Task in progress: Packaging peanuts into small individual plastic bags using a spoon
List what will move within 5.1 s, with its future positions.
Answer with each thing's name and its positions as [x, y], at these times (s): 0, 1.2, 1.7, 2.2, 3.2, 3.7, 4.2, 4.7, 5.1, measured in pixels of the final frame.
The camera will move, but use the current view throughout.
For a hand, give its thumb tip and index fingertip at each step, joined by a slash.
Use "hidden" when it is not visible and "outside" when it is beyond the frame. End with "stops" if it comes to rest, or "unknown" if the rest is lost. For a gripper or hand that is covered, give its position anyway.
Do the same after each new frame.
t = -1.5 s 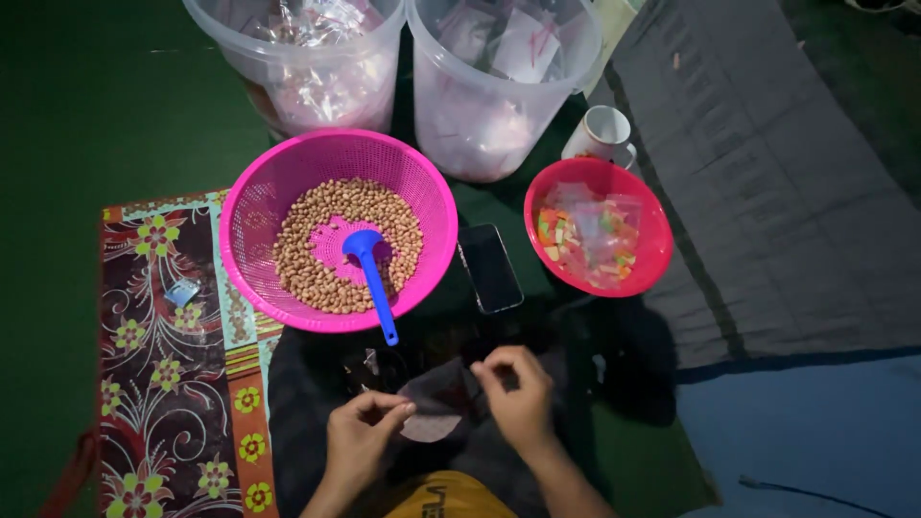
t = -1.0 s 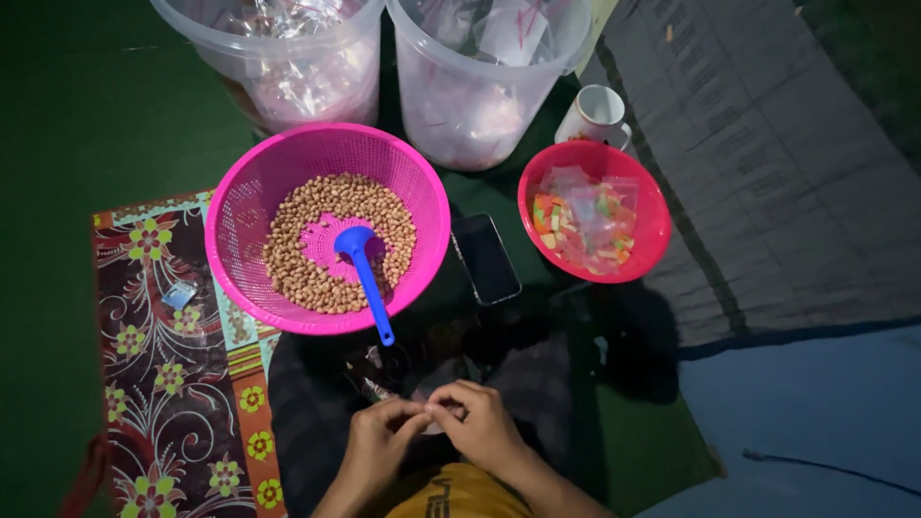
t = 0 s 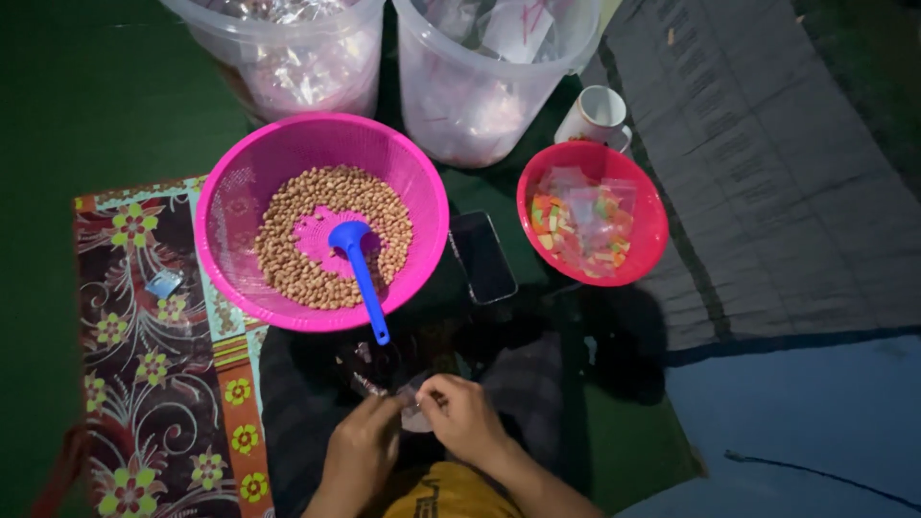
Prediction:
blue plastic spoon: [360, 268] [360, 268] [352, 267] [315, 227] [379, 191] [309, 230] [363, 234] [369, 258] [369, 258]
small clear plastic bag: [412, 396] [406, 408] [411, 406] [405, 413] [243, 251] [307, 238] [295, 250] [350, 357] [377, 373]
left hand: [397, 423]/[411, 397] [397, 422]/[396, 413] [392, 430]/[393, 421] [384, 441]/[385, 429] [247, 258]/[244, 253] [295, 238]/[288, 240] [280, 240]/[273, 240] [345, 352]/[357, 330] [356, 389]/[372, 380]
right hand: [423, 394]/[423, 401] [411, 372]/[422, 336] [369, 321]/[348, 305] [323, 260]/[315, 243] [463, 194]/[450, 183] [376, 260]/[365, 246] [383, 280]/[374, 266] [387, 346]/[381, 306] [386, 370]/[389, 359]

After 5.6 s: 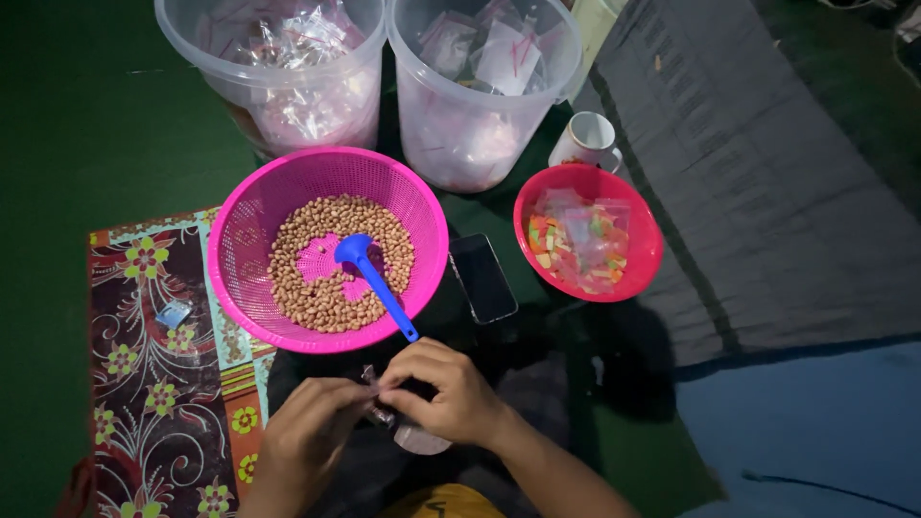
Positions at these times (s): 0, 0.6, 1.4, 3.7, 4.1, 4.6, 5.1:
small clear plastic bag: [376, 393] [375, 396] [368, 363] hidden hidden hidden hidden
small clear plastic bag: hidden hidden hidden [560, 291] [438, 412] [422, 377] [431, 393]
left hand: [364, 408]/[372, 395] [368, 404]/[368, 396] [345, 339]/[347, 338] unknown
right hand: [381, 390]/[383, 385] [380, 392]/[384, 397] [443, 387]/[449, 386] [561, 309]/[571, 303] [472, 417]/[463, 417] [440, 400]/[456, 395] [429, 414]/[431, 418]

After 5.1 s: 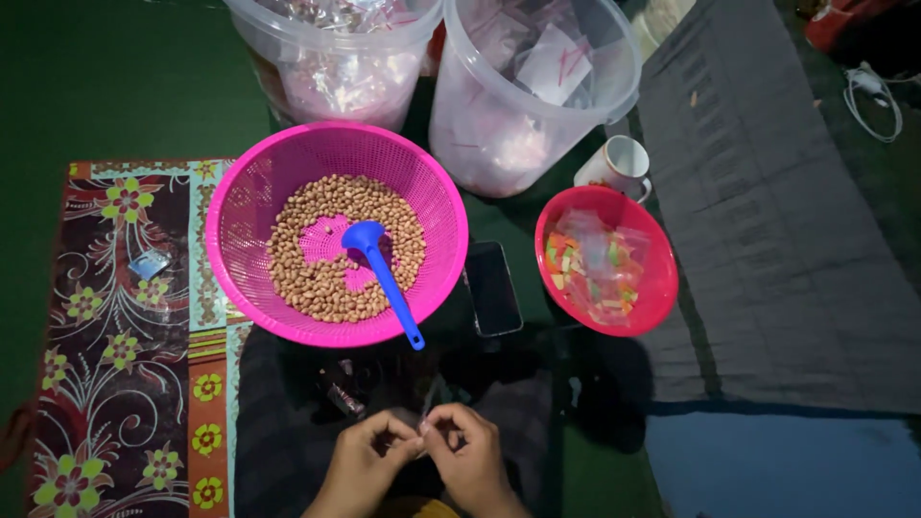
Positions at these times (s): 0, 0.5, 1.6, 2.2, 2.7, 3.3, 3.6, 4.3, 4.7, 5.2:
blue plastic spoon: [381, 272] [381, 272] [374, 281] [409, 259] [385, 249] [390, 255] [403, 273] [385, 279] stops
small clear plastic bag: [429, 401] [410, 422] [316, 417] [275, 329] [337, 268] [333, 263] [328, 275] [390, 422] [386, 435] [382, 441]
left hand: [421, 438]/[414, 443] [396, 450]/[413, 428] [305, 449]/[300, 432] [260, 341]/[259, 332] [320, 275]/[319, 272] [321, 276]/[320, 272] [315, 279]/[313, 276] [372, 438]/[383, 414] [374, 428]/[373, 407] [377, 433]/[375, 434]
right hand: [425, 424]/[427, 429] [423, 425]/[425, 430] [382, 328]/[368, 311] [467, 262]/[454, 255] [435, 299]/[431, 280] [426, 323]/[418, 305] [406, 329]/[396, 311] [404, 409]/[403, 409] [395, 421]/[398, 416] [383, 428]/[394, 437]

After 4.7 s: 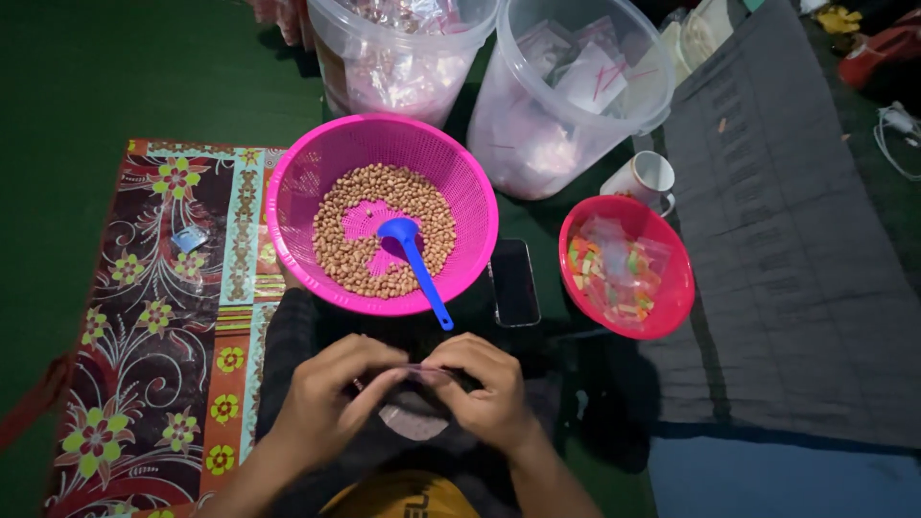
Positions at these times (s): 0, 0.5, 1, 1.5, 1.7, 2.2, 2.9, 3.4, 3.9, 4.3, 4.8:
small clear plastic bag: [414, 383] [409, 390] [515, 312] outside hidden hidden hidden hidden hidden hidden hidden
small clear plastic bag: hidden hidden hidden hidden hidden hidden [643, 296] [454, 405] [437, 385] [428, 395] [422, 401]
left hand: [404, 376]/[405, 357] [405, 384]/[403, 384] [388, 401]/[383, 368] [368, 429]/[370, 414] [362, 431]/[365, 417] [401, 434]/[405, 416] [424, 440]/[429, 426] [441, 417]/[440, 378] [407, 386]/[406, 388] [422, 411]/[433, 395] [418, 410]/[417, 412]
right hand: [424, 370]/[427, 368] [411, 378]/[420, 387] [551, 295]/[549, 291] [510, 97]/[531, 16] [552, 176]/[549, 166] [599, 290]/[617, 281] [641, 294]/[647, 299] [463, 387]/[460, 357] [454, 388]/[457, 380] [437, 404]/[436, 402] [418, 412]/[432, 398]

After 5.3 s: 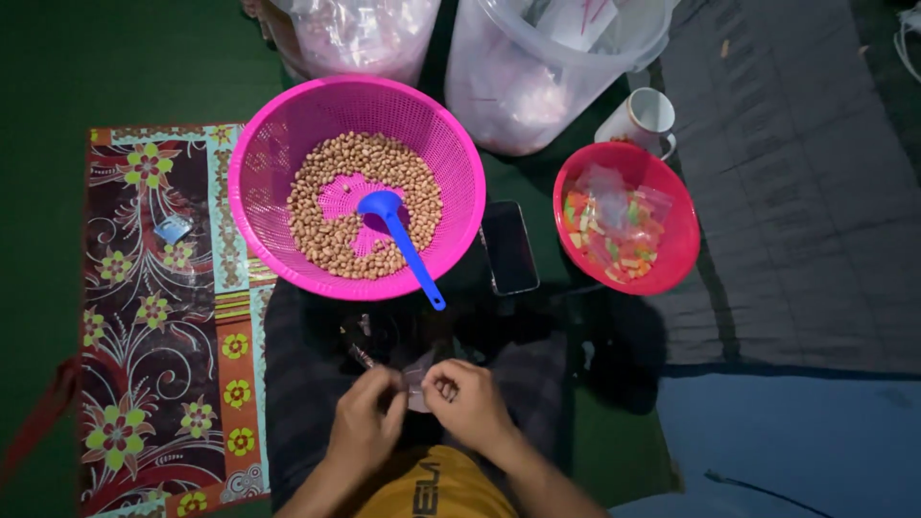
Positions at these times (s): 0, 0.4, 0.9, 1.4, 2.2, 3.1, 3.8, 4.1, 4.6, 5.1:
blue plastic spoon: [400, 239] [400, 239] [391, 231] [353, 166] [366, 186] [382, 214] [387, 200] [400, 215] [388, 228] [388, 228]
small clear plastic bag: [416, 378] [413, 382] [331, 347] [220, 267] [317, 206] [315, 219] [321, 222] [333, 235] [408, 386] [403, 387]
left hand: [398, 390]/[401, 390] [393, 419]/[405, 394] [321, 379]/[316, 362] [232, 286]/[231, 277] [305, 205]/[303, 206] [299, 217]/[293, 216] [304, 223]/[304, 222] [317, 233]/[311, 233] [388, 377]/[395, 352] [392, 381]/[395, 383]
right hand: [431, 387]/[427, 392] [431, 364]/[441, 355] [398, 285]/[388, 265] [351, 198]/[340, 185] [405, 243]/[397, 227] [419, 233]/[410, 223] [423, 257]/[416, 243] [424, 275]/[407, 256] [414, 357]/[414, 357] [405, 381]/[408, 386]

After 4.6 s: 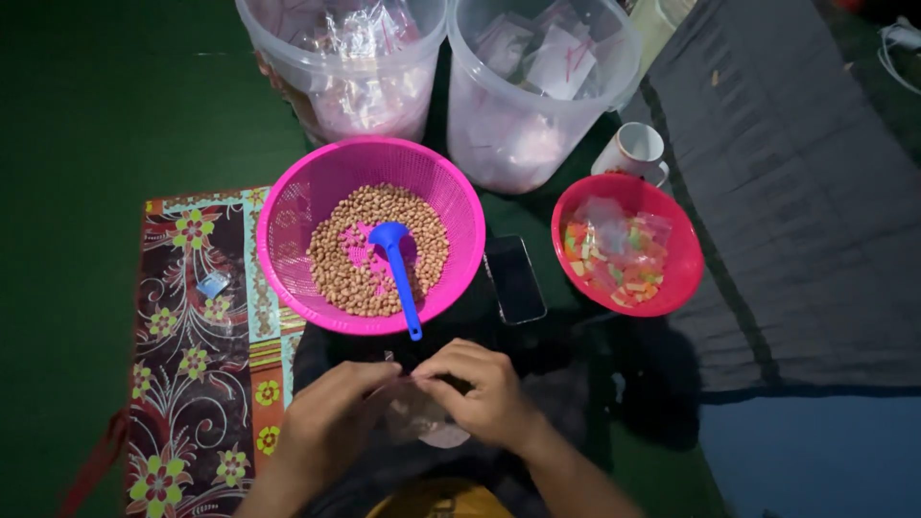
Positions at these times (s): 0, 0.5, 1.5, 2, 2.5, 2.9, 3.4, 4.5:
small clear plastic bag: hidden hidden hidden hidden hidden [613, 248] [606, 282] [448, 394]
left hand: [391, 397]/[397, 374] [398, 405]/[402, 407] [358, 420]/[351, 403] [350, 409]/[346, 396] [346, 411]/[344, 397] [349, 409]/[344, 396] [403, 424]/[403, 404] [446, 418]/[447, 416]
right hand: [415, 379]/[416, 379] [408, 402]/[412, 407] [447, 97]/[443, 53] [600, 227]/[608, 214] [615, 247]/[613, 245] [596, 251]/[627, 251] [609, 293]/[614, 294] [453, 411]/[457, 379]

